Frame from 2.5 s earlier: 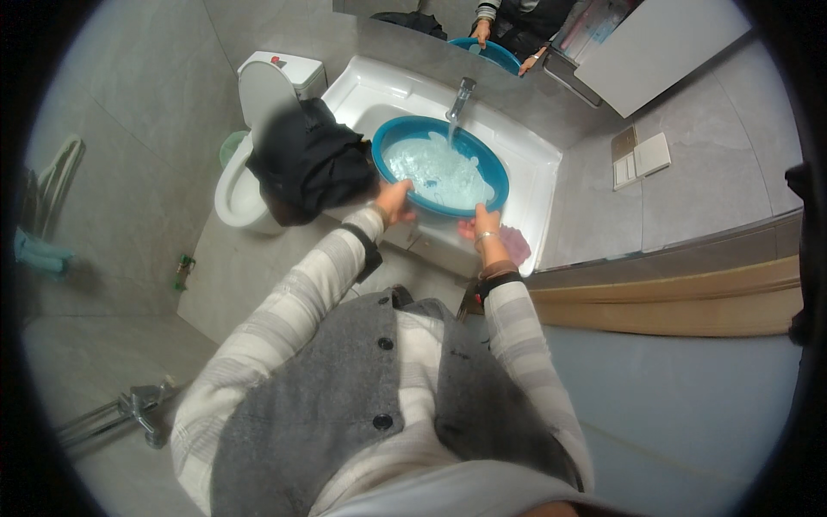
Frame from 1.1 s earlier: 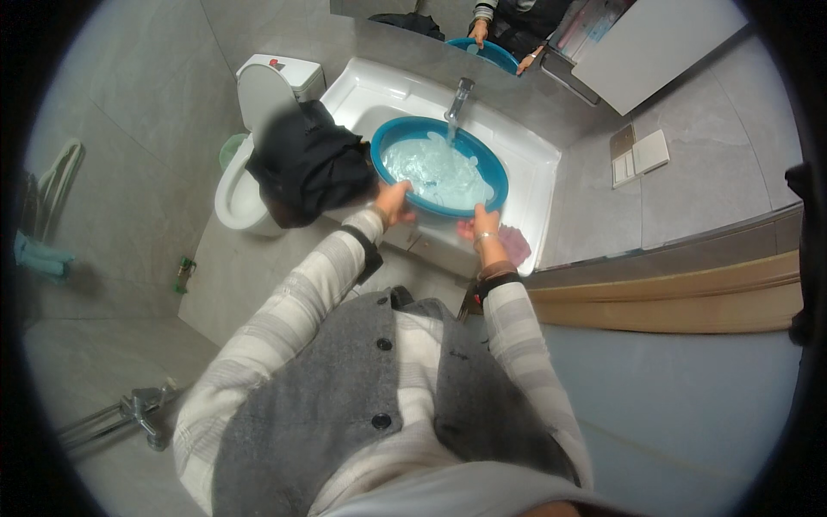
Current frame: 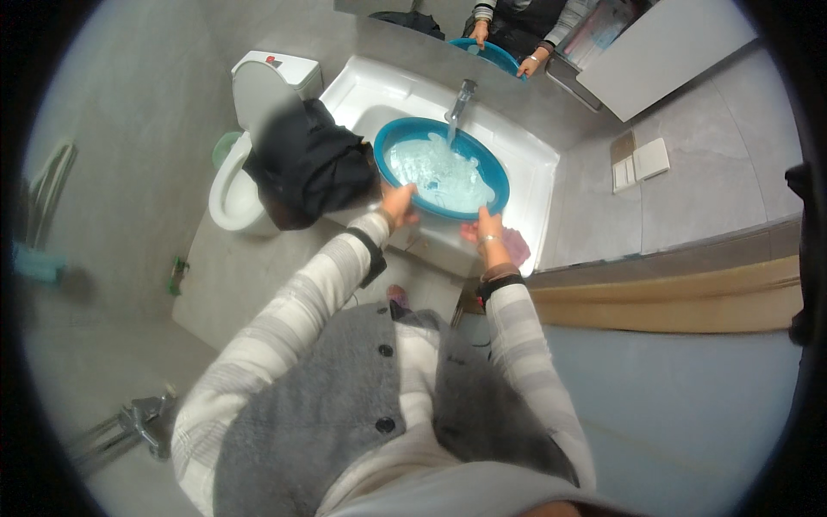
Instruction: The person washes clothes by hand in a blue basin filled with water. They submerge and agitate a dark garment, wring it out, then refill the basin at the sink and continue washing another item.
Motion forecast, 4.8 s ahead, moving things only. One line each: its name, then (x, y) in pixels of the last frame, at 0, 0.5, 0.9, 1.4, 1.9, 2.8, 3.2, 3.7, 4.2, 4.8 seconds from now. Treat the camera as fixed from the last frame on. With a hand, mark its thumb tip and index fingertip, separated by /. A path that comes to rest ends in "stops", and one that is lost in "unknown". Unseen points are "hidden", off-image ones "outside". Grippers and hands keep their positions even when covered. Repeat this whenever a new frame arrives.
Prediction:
right hand: (480, 206)/(479, 213) (479, 206)/(476, 211) (476, 205)/(474, 214) (494, 196)/(495, 203) (500, 162)/(511, 153) (482, 121)/(480, 101) (475, 121)/(475, 100) (474, 117)/(473, 91) (468, 119)/(464, 89) (470, 120)/(466, 89)

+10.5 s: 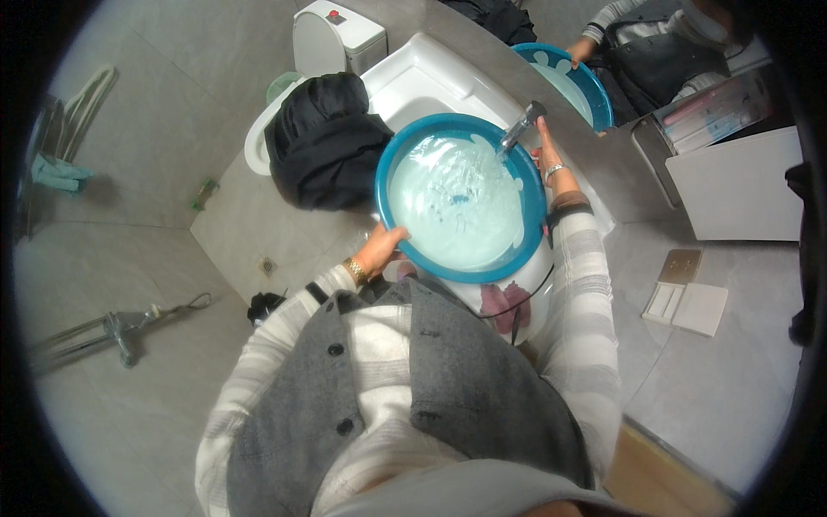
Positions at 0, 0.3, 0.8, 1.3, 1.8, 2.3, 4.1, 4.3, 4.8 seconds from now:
blue plastic basin: (460, 198) (461, 197) (460, 198) (460, 197) (460, 197) (459, 196) (460, 202) (460, 203) (456, 214)
left hand: (409, 231)/(408, 216) (409, 231)/(408, 216) (408, 231)/(408, 217) (409, 231)/(408, 215) (408, 233)/(408, 217) (409, 233)/(407, 217) (408, 232)/(398, 216) (409, 234)/(406, 222) (396, 238)/(397, 230)
right hand: (543, 118)/(535, 124) (543, 119)/(536, 124) (543, 119)/(535, 123) (543, 119)/(534, 122) (544, 116)/(533, 123) (545, 117)/(535, 125) (524, 148)/(521, 159) (525, 159)/(522, 165) (528, 172)/(526, 178)

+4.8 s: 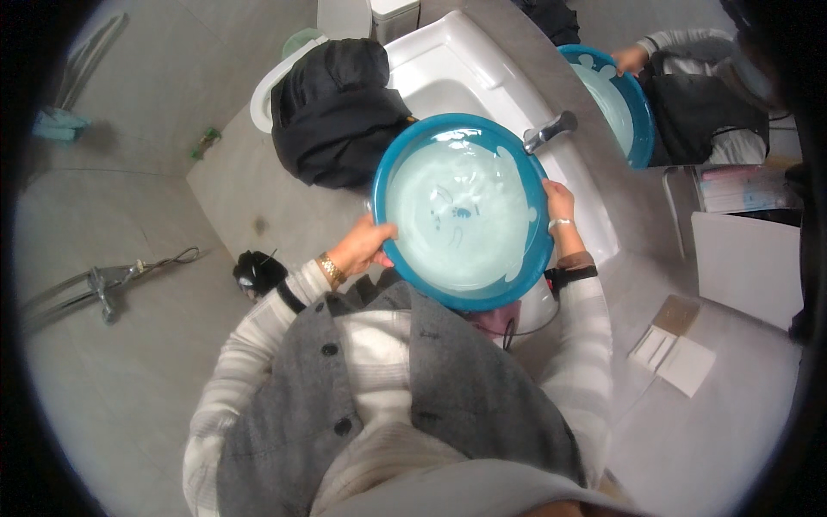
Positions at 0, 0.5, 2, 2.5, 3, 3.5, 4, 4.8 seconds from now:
blue plastic basin: (463, 211) (442, 228) (310, 249) (320, 231) (325, 227) (331, 221) (332, 216) (304, 233)
gray and black patterned garment: hidden (249, 294) (249, 294) (249, 294) (249, 294) (249, 294) (253, 297) (258, 269)
left hand: (396, 229)/(399, 220) (343, 273)/(353, 258) (274, 293)/(277, 291) (293, 267)/(295, 265) (297, 259)/(298, 259) (282, 268)/(282, 267) (265, 307)/(258, 308) (262, 280)/(253, 277)
right hand: (544, 178)/(541, 183) (532, 191)/(531, 194) (313, 210)/(316, 205) (326, 198)/(327, 194) (328, 196)/(331, 190) (331, 193)/(333, 184) (337, 192)/(336, 181) (289, 243)/(272, 233)

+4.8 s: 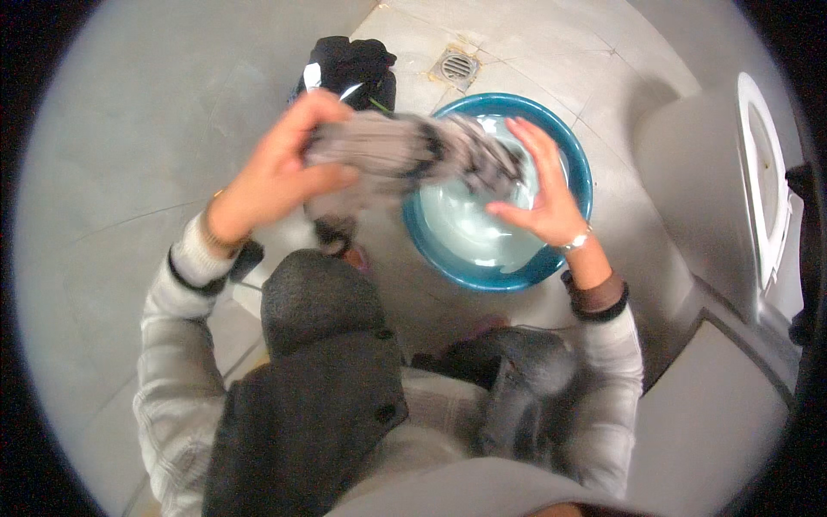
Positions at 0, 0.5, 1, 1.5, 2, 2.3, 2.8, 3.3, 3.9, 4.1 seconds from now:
gray and black patterned garment: (394, 155) (488, 199) (487, 199) (486, 190) (492, 189) (518, 185) (550, 195) (492, 202) (488, 203) (484, 199)
left hand: (348, 174)/(342, 129) (462, 174)/(458, 156) (441, 204)/(481, 182) (464, 208)/(488, 173) (472, 165)/(480, 160) (477, 156)/(476, 145) (452, 116)/(449, 113) (460, 209)/(481, 179) (461, 229)/(496, 192) (463, 231)/(489, 198)
right hand: (498, 198)/(513, 135) (534, 210)/(539, 199) (484, 244)/(494, 197) (490, 230)/(499, 188) (505, 213)/(516, 206) (563, 196)/(571, 194) (669, 213)/(670, 217) (512, 216)/(526, 183) (481, 244)/(499, 197) (490, 241)/(495, 201)

